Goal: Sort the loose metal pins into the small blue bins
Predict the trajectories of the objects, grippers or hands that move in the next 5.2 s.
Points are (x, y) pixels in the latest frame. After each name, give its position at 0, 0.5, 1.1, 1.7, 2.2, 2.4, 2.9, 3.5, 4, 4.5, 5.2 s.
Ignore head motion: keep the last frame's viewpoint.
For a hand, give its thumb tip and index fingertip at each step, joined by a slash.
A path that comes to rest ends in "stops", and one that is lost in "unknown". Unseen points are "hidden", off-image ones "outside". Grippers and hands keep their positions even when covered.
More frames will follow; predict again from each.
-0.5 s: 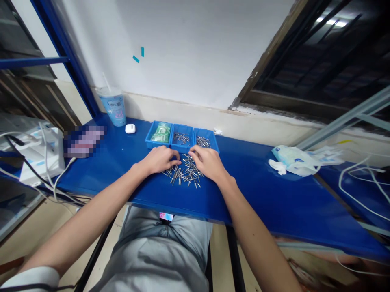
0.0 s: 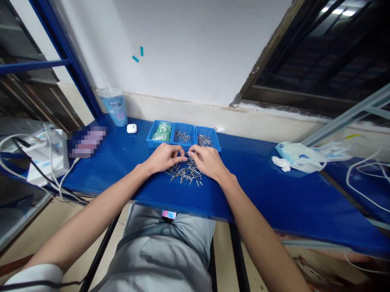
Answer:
small silver metal pin: hidden (185, 150) (187, 151) (185, 151) (185, 151) (186, 150) (187, 150) (187, 150) (186, 150) (187, 150) (205, 138)
left hand: (187, 159)/(182, 159) (185, 149)/(180, 149) (186, 154)/(186, 154) (183, 153)/(185, 153) (184, 151)/(184, 152) (184, 150)/(183, 153) (184, 151)/(184, 154) (184, 152)/(183, 154) (184, 151)/(184, 154) (183, 149)/(183, 153) (181, 151)/(182, 153)
right hand: (189, 152)/(188, 155) (188, 154)/(186, 155) (190, 151)/(186, 151) (185, 155)/(183, 152) (188, 151)/(185, 153) (188, 152)/(185, 150) (188, 151)/(186, 151) (188, 151)/(185, 151) (189, 150)/(187, 151) (190, 148)/(189, 151) (208, 138)/(203, 140)

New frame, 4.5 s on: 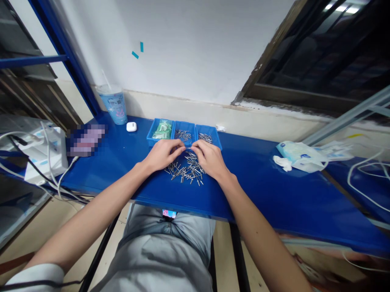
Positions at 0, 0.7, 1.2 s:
small silver metal pin: (188, 148) (207, 137) (203, 139)
left hand: (185, 148)/(184, 152) (182, 150)/(183, 152) (184, 157)/(184, 156)
right hand: (192, 147)/(190, 150) (210, 137)/(205, 139) (204, 141)/(200, 142)

